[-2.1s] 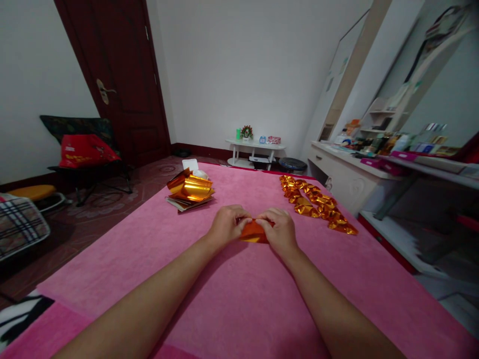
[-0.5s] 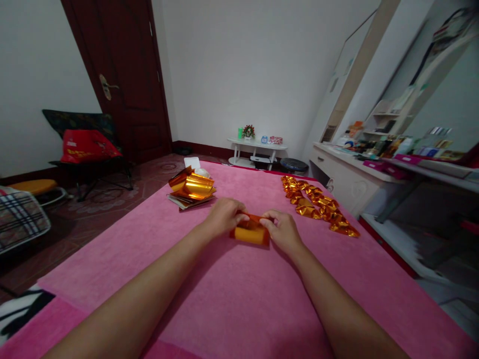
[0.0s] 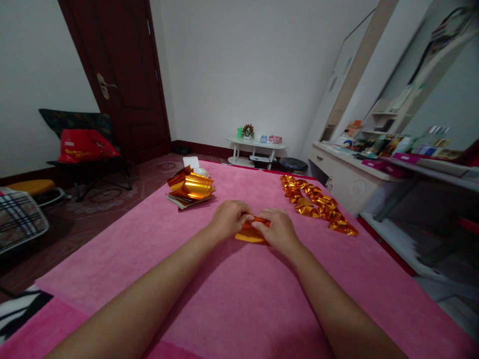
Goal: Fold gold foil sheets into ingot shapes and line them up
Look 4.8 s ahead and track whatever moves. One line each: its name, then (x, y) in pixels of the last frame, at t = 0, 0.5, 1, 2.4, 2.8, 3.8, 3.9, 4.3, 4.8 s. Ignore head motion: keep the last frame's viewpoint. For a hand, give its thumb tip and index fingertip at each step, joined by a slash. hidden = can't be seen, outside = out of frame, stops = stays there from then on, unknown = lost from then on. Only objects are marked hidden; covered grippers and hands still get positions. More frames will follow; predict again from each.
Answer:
gold foil sheet with white back: (251, 231) (251, 225) (250, 229) (258, 236) (243, 212) (243, 227) (246, 224) (252, 229) (252, 228)
left hand: (249, 217)/(253, 220) (244, 211)/(244, 213) (254, 219)/(248, 200) (255, 219)/(251, 228) (238, 202)/(231, 212) (226, 189)/(218, 205) (216, 184)/(212, 202) (251, 209)/(242, 220) (248, 213)/(241, 222)
right hand: (254, 224)/(258, 229) (263, 219)/(259, 222) (259, 219)/(256, 224) (256, 225)/(255, 226) (274, 216)/(278, 219) (258, 220)/(260, 226) (260, 219)/(263, 224) (260, 219)/(260, 222) (260, 221)/(259, 227)

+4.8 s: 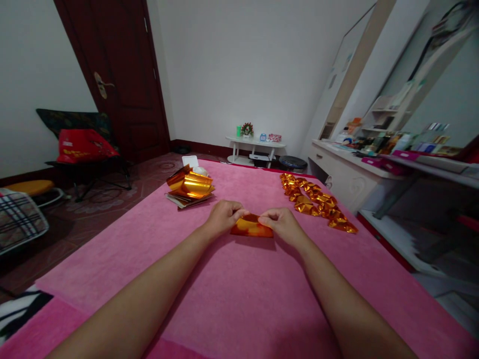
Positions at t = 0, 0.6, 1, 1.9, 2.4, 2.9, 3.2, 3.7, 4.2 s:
gold foil sheet with white back: (251, 226) (249, 232) (245, 235) (253, 205) (253, 205) (256, 206) (260, 207) (261, 211) (256, 207)
left hand: (248, 212)/(241, 221) (249, 211)/(239, 215) (253, 211)/(241, 219) (239, 197)/(244, 205) (247, 210)/(245, 208) (239, 198)/(240, 191) (247, 205)/(251, 203) (252, 213)/(253, 212) (251, 203)/(250, 198)
right hand: (260, 220)/(259, 226) (259, 220)/(265, 225) (256, 223)/(257, 230) (272, 209)/(267, 209) (271, 207)/(271, 201) (268, 210)/(268, 210) (270, 210)/(269, 212) (263, 212)/(263, 210) (251, 214)/(248, 222)

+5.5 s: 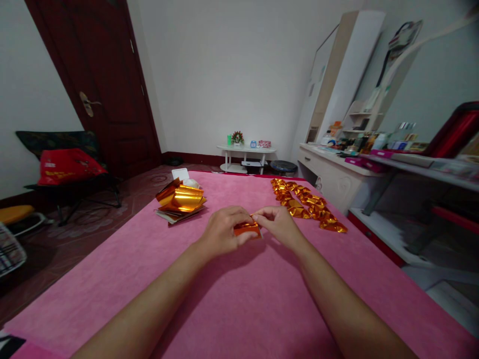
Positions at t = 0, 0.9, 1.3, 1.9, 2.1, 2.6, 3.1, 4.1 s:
gold foil sheet with white back: (248, 228) (246, 224) (246, 223) (247, 226) (249, 224) (252, 217) (253, 220) (251, 247)
left hand: (249, 230)/(256, 226) (247, 218)/(250, 222) (246, 218)/(249, 221) (247, 218)/(248, 217) (247, 218)/(248, 214) (242, 214)/(243, 212) (242, 213)/(244, 218) (248, 240)/(255, 239)
right hand: (253, 218)/(252, 223) (252, 220)/(250, 223) (250, 220)/(249, 222) (252, 218)/(251, 224) (257, 214)/(255, 219) (268, 208)/(266, 213) (268, 207)/(267, 212) (263, 233)/(264, 232)

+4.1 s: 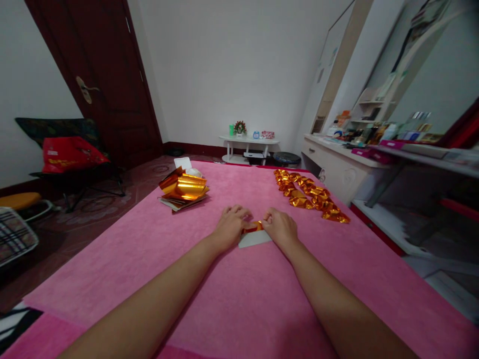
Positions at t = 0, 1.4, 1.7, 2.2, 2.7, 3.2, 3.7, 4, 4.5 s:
left hand: (250, 228)/(258, 227) (248, 227)/(255, 224) (248, 228)/(255, 228) (243, 236)/(256, 231) (237, 239)/(247, 235) (241, 233)/(246, 233) (238, 243)/(243, 235) (239, 244)/(244, 236) (230, 204)/(232, 213)
right hand: (266, 222)/(266, 221) (263, 217)/(264, 214) (262, 223)/(263, 217) (265, 223)/(265, 218) (254, 229)/(248, 230) (264, 240)/(257, 226) (259, 238)/(256, 226) (243, 244)/(245, 225) (263, 220)/(260, 210)

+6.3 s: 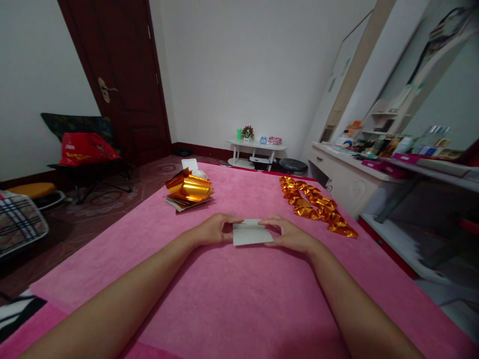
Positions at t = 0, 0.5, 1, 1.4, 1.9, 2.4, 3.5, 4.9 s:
left hand: (238, 237)/(248, 223) (237, 244)/(246, 240) (238, 248)/(249, 243) (244, 241)/(247, 243) (238, 235)/(236, 240) (240, 238)/(238, 216) (238, 232)/(235, 236) (239, 232)/(234, 232)
right hand: (266, 241)/(258, 225) (271, 241)/(258, 238) (272, 250)/(257, 243) (267, 239)/(267, 248) (266, 241)/(270, 244) (264, 242)/(267, 225) (269, 237)/(269, 241) (265, 234)/(267, 236)

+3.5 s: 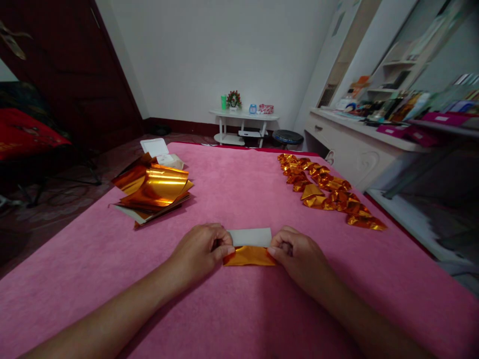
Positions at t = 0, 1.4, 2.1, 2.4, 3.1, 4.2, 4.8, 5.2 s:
gold foil sheet with white back: (249, 247) (249, 247) (246, 201) (244, 207) stops
left hand: (230, 248)/(227, 254) (231, 249)/(224, 248) (238, 208)/(232, 211) (242, 214)/(238, 207) unknown
right hand: (275, 248)/(276, 255) (271, 247)/(274, 250) (253, 209)/(259, 197) (255, 210)/(257, 203) (264, 209)/(262, 207) (266, 209)/(267, 206) stops

